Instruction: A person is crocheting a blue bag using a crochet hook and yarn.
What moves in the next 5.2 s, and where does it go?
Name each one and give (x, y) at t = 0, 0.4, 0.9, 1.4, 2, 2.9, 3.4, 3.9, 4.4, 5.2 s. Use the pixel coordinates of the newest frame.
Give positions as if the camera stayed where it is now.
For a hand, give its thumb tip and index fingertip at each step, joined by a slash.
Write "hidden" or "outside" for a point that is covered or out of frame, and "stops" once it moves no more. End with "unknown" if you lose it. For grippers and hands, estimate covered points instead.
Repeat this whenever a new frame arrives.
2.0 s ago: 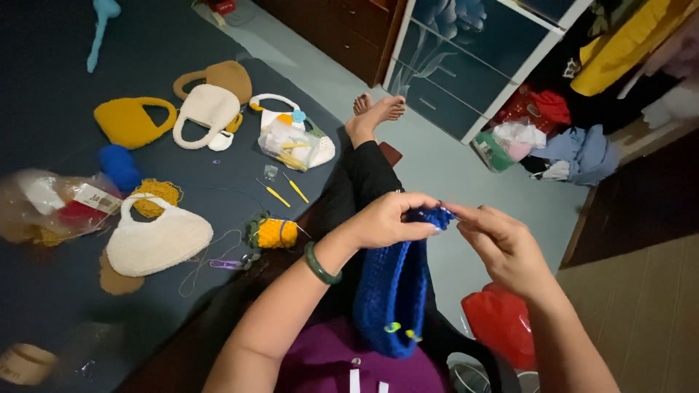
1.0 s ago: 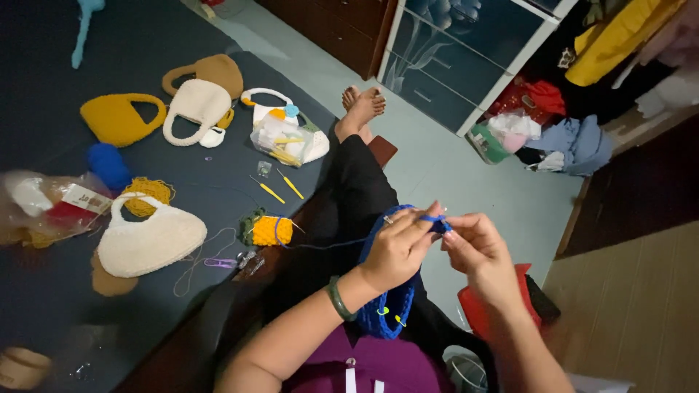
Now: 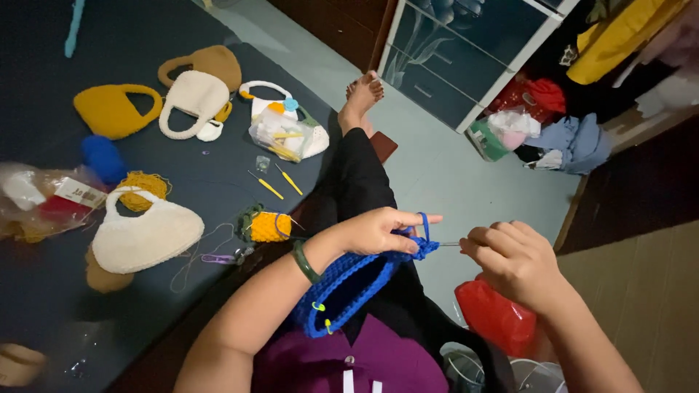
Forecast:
blue crocheted bag: (349, 284) (353, 278) (401, 261) (402, 273) (407, 263) (415, 262) (413, 258) (411, 257) (410, 256) (415, 261)
yellow-handled crochet hook: (459, 245) (451, 235) (445, 201) (427, 229) (434, 233) (439, 260) hidden hidden hidden (415, 271)
left hand: (415, 247)/(439, 216) (417, 240)/(433, 214) (428, 213)/(424, 172) (408, 252)/(418, 206) (420, 247)/(417, 211) (426, 255)/(421, 245) (408, 255)/(410, 242) (408, 251)/(407, 238) (400, 258)/(399, 245) (395, 269)/(402, 252)
right hand: (475, 245)/(468, 251) (460, 242)/(447, 232) (450, 205)/(438, 187) (431, 230)/(416, 212) (441, 233)/(429, 218) (449, 269)/(437, 255) (426, 264)/(426, 263) (424, 266)/(421, 250) (413, 266)/(415, 259) (414, 273)/(409, 262)

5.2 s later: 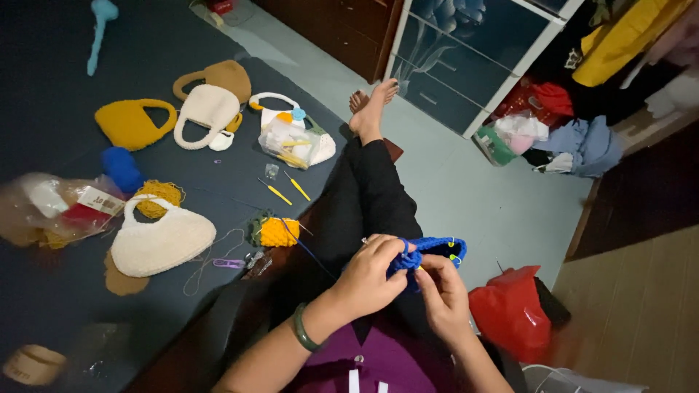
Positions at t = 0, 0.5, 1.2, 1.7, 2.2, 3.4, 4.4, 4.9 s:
blue crocheted bag: (421, 260) (420, 262) (428, 293) (428, 294) (425, 276) (416, 243) (430, 303) (435, 300)
yellow-handled crochet hook: (422, 270) (425, 266) (448, 262) (446, 256) (443, 253) (454, 262) (461, 253) (468, 243)
left hand: (401, 268)/(408, 251) (397, 263)/(413, 244) (421, 268)/(428, 254) (425, 263)/(434, 215) (422, 253)/(422, 219) (417, 254)/(423, 211) (433, 259)/(446, 234) (436, 249)/(443, 221)
right hand: (420, 272)/(415, 261) (438, 282)/(423, 248) (454, 274)/(436, 244) (464, 273)/(441, 252) (458, 269)/(440, 251) (465, 267)/(439, 245) (468, 260)/(444, 243) (462, 253)/(468, 239)

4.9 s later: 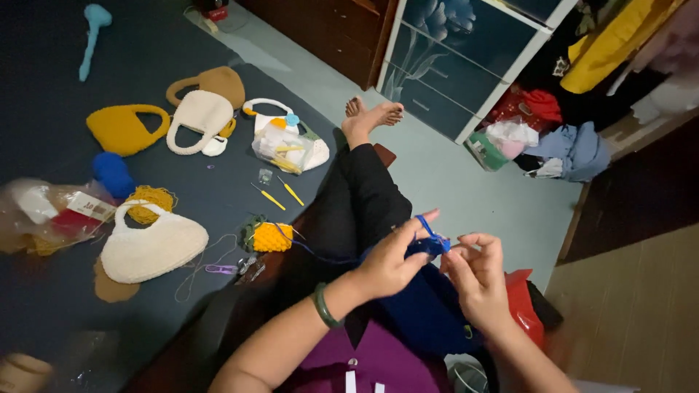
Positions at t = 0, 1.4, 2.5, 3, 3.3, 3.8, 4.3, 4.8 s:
blue crocheted bag: (426, 303) (389, 298) (398, 294) (378, 283) (380, 287) (385, 283) (404, 265) (397, 258)
yellow-handled crochet hook: (459, 247) (480, 267) (469, 249) (439, 241) (440, 238) (445, 254) (454, 257) (439, 262)
left hand: (427, 253)/(433, 224) (428, 279)/(456, 249) (419, 268)/(445, 229) (424, 262)/(426, 235) (422, 263)/(418, 240) (423, 259)/(428, 235) (441, 255)/(438, 237) (425, 265)/(423, 247)
right hand: (453, 256)/(458, 243) (496, 272)/(497, 275) (482, 253)/(454, 235) (444, 248)/(424, 225) (445, 241)/(428, 222) (472, 267)/(447, 253) (485, 278)/(455, 258) (438, 269)/(436, 272)

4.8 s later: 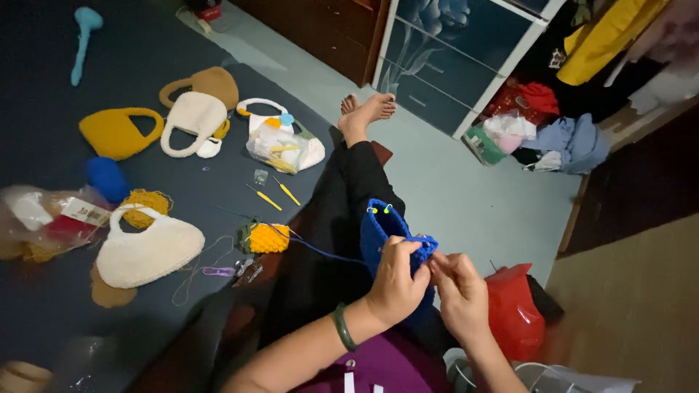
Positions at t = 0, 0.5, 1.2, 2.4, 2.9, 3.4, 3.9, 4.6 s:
blue crocheted bag: (393, 257) (390, 256) (389, 299) (370, 296) (342, 293) (376, 292) (408, 293) (412, 282)
yellow-handled crochet hook: (436, 260) (436, 262) (459, 276) (464, 259) (452, 284) (448, 244) (459, 249) (473, 271)
left hand: (422, 263)/(419, 245) (422, 263)/(420, 245) (432, 282)/(436, 253) (423, 267)/(438, 252) (394, 285)/(401, 292) (420, 263)/(420, 241) (439, 267)/(441, 230) (434, 258)/(437, 236)
right hand: (434, 267)/(433, 270) (446, 274)/(436, 261) (468, 282)/(447, 257) (484, 261)/(473, 264) (471, 281)/(464, 282) (467, 263)/(441, 239) (470, 250)/(454, 235) (475, 287)/(450, 261)

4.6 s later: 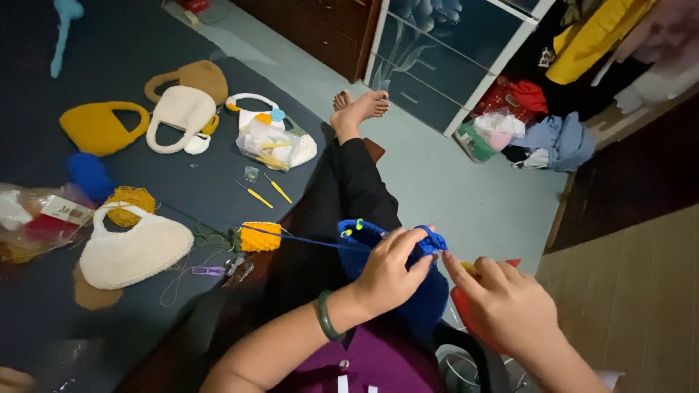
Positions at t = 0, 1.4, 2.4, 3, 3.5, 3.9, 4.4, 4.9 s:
blue crocheted bag: (406, 278) (384, 271) (375, 306) (378, 296) (355, 294) (319, 297) (354, 304) (394, 285)
yellow-handled crochet hook: (466, 266) (419, 251) (438, 262) (432, 259) (441, 249) (428, 275) (425, 258) (440, 253)
left hand: (429, 254)/(432, 232) (402, 252)/(408, 228) (408, 272)/(420, 241) (415, 268)/(419, 231) (407, 254)/(419, 214) (384, 282)/(414, 266) (396, 273)/(397, 267) (409, 269)/(433, 230)
right hand: (468, 282)/(444, 257) (428, 261)/(418, 251) (448, 268)/(426, 245) (438, 264)/(424, 253) (451, 256)/(451, 252) (447, 273)/(438, 276) (438, 266)/(414, 246) (448, 257)/(430, 240)

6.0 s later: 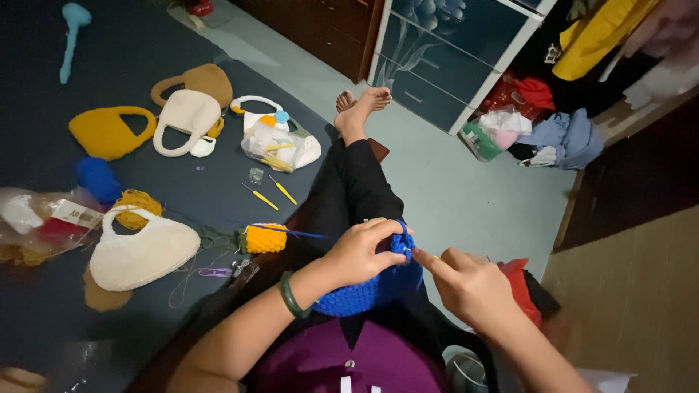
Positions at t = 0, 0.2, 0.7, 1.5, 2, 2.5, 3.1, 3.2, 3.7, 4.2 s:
blue crocheted bag: (371, 284) (363, 282) (363, 285) (366, 284) (350, 274) (368, 277) (366, 274) (368, 278) (394, 305) (396, 308)
yellow-handled crochet hook: (419, 255) (414, 255) (418, 260) (405, 251) (403, 252) (408, 250) (458, 250) (460, 252) (442, 265) (443, 261)
left hand: (404, 260)/(407, 239) (400, 254)/(404, 233) (403, 258)/(409, 240) (384, 234)/(394, 232) (382, 246)/(391, 226) (382, 235)/(400, 219) (424, 262)/(430, 219) (424, 261)/(433, 220) (426, 289)/(435, 263) (424, 284)/(417, 275)
right hand: (442, 267)/(415, 254) (426, 267)/(410, 251) (435, 269)/(416, 258) (408, 263)/(400, 253) (400, 257)/(400, 258) (418, 259)/(405, 248) (478, 265)/(431, 241) (485, 260)/(436, 243) (454, 265)/(430, 253) (449, 265)/(430, 254)

